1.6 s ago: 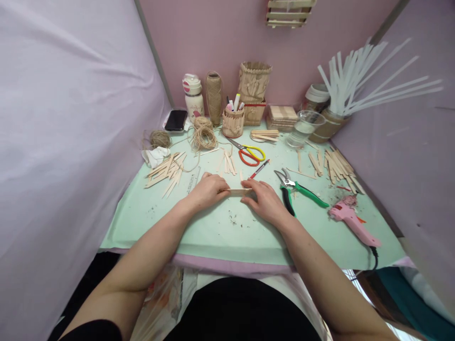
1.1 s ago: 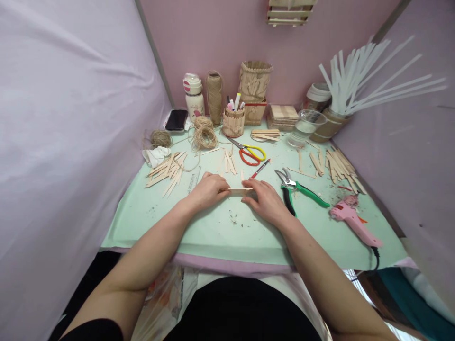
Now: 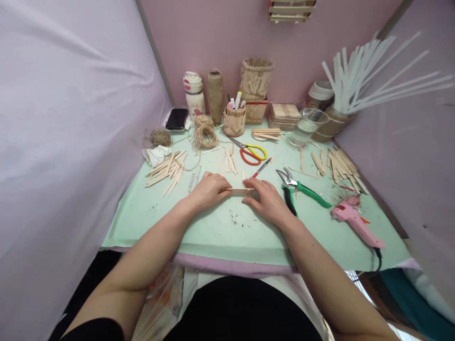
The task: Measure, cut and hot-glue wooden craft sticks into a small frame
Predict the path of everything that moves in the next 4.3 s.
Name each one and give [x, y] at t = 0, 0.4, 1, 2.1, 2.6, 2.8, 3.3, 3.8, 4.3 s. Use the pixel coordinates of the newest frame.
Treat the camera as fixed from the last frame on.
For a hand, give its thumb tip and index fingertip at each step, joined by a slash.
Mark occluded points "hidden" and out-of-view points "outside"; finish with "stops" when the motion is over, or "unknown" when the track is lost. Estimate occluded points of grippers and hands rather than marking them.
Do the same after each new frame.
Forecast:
left hand: [231, 191]/[230, 195] [223, 199]/[225, 182] [222, 199]/[224, 191] [223, 199]/[223, 194] [222, 199]/[222, 195] [222, 199]/[222, 195] [223, 199]/[221, 195] [222, 199]/[226, 180] [220, 191]/[220, 187]
right hand: [244, 198]/[242, 184] [247, 195]/[245, 184] [246, 191]/[243, 193] [246, 190]/[244, 196] [245, 191]/[245, 196] [245, 190]/[245, 197] [245, 190]/[245, 197] [249, 192]/[246, 184] [259, 190]/[252, 184]

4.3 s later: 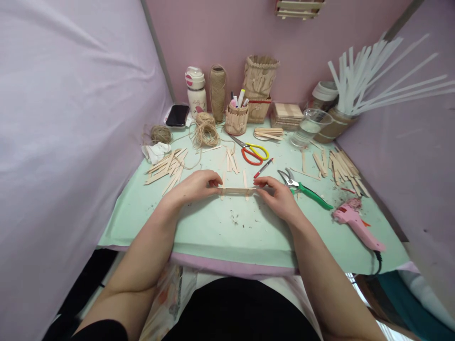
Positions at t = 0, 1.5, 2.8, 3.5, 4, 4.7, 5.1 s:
craft stick panel with two legs: [237, 191] [238, 203] [237, 195] [215, 155] [204, 137] [200, 134] [197, 134]
single wooden craft stick: hidden hidden hidden hidden [222, 156] [208, 186] [213, 196]
left hand: [221, 190]/[221, 187] [216, 201]/[221, 201] [223, 183]/[216, 178] [203, 157]/[197, 154] [193, 143]/[187, 143] [188, 141]/[182, 141] [186, 141]/[180, 141]
right hand: [260, 190]/[253, 184] [254, 201]/[254, 197] [253, 194]/[257, 192] [252, 171]/[249, 173] [233, 162]/[231, 166] [220, 219]/[217, 201] [222, 187]/[222, 169]

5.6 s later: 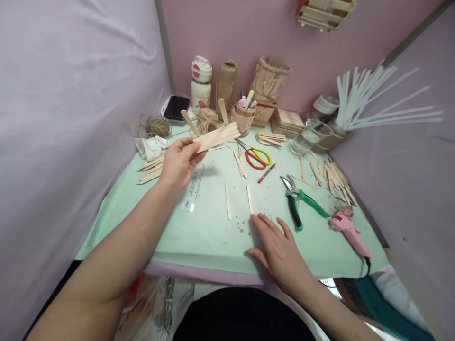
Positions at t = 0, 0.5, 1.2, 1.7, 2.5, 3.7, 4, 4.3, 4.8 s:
craft stick panel with two legs: [216, 137] [216, 137] [219, 139] [219, 140] [220, 142] [243, 172] [249, 180] [254, 185] [254, 184]
single wooden craft stick: [228, 202] [228, 202] [233, 198] [236, 201] [239, 206] [239, 199] stops
single wooden craft stick: [250, 199] [256, 200] [265, 203] stops
left hand: [201, 143]/[195, 142] [200, 143]/[195, 141] [203, 144]/[197, 142] [205, 144]/[197, 143] [205, 145]/[199, 144] [230, 169]/[222, 166] [238, 177]/[229, 174] [245, 181]/[234, 178] [245, 180]/[234, 176]
right hand: [248, 245]/[251, 215] [242, 184]/[231, 179] [228, 207]/[227, 192] [226, 207]/[226, 187] [234, 210]/[231, 188] [261, 209]/[255, 192] [270, 197]/[266, 188] [278, 192]/[274, 186] [278, 193]/[273, 186]

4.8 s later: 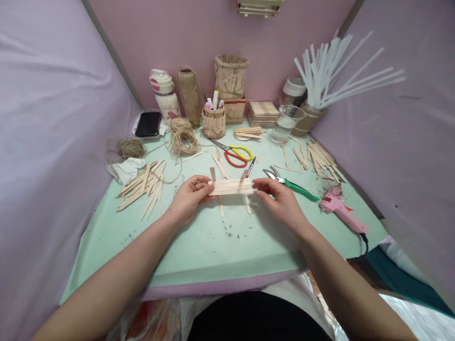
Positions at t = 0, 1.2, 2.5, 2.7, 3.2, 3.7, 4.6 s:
craft stick panel with two legs: [232, 187] [223, 175] [237, 188] [238, 192] [236, 201] [236, 202] [228, 184]
left hand: [218, 186]/[211, 182] [211, 181]/[203, 175] [220, 191]/[218, 192] [220, 195]/[219, 194] [217, 204]/[219, 204] [218, 205]/[219, 205] [212, 192]/[210, 192]
right hand: [257, 190]/[252, 183] [242, 189]/[235, 183] [253, 189]/[253, 183] [260, 190]/[258, 191] [258, 198]/[255, 200] [258, 199]/[254, 202] [249, 208]/[242, 195]

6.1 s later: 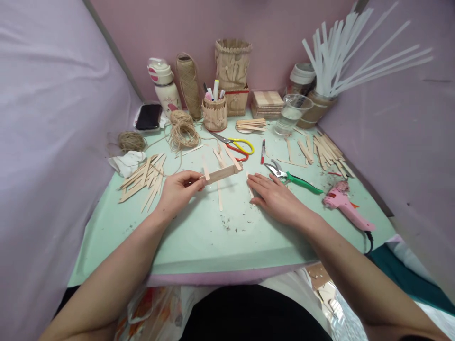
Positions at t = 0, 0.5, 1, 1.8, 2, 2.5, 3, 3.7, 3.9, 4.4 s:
craft stick panel with two legs: [223, 174] [223, 175] [235, 190] [237, 196] stops
left hand: [207, 181]/[205, 182] [207, 182]/[206, 182] [217, 193]/[217, 194] [218, 198]/[219, 199] stops
right hand: [252, 198]/[244, 183] [252, 200]/[243, 186] [262, 193]/[256, 184] [260, 193]/[255, 192] [262, 192]/[256, 191] [252, 205]/[250, 179] [250, 206]/[249, 178] [259, 194]/[254, 183] [259, 192]/[255, 184] [256, 195]/[254, 182]

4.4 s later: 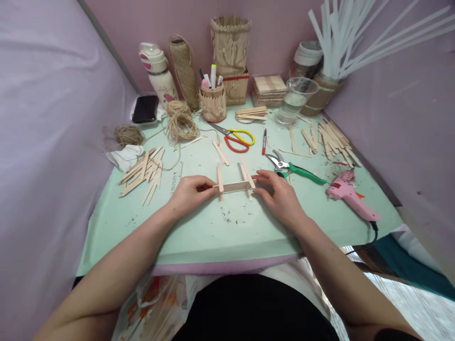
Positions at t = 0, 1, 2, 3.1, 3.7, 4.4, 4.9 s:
craft stick panel with two legs: [235, 187] [236, 187] [236, 188] [236, 188] [235, 188] [235, 188] [219, 166]
left hand: [217, 189]/[218, 190] [216, 190]/[218, 191] [217, 191]/[218, 191] [218, 191]/[218, 192] [217, 190]/[217, 192] [217, 190]/[215, 192] [202, 172]/[196, 175]
right hand: [256, 187]/[254, 174] [253, 191]/[252, 171] [258, 183]/[255, 175] [258, 184]/[255, 175] [257, 185]/[254, 176] [258, 183]/[258, 172] [246, 151]/[245, 149]

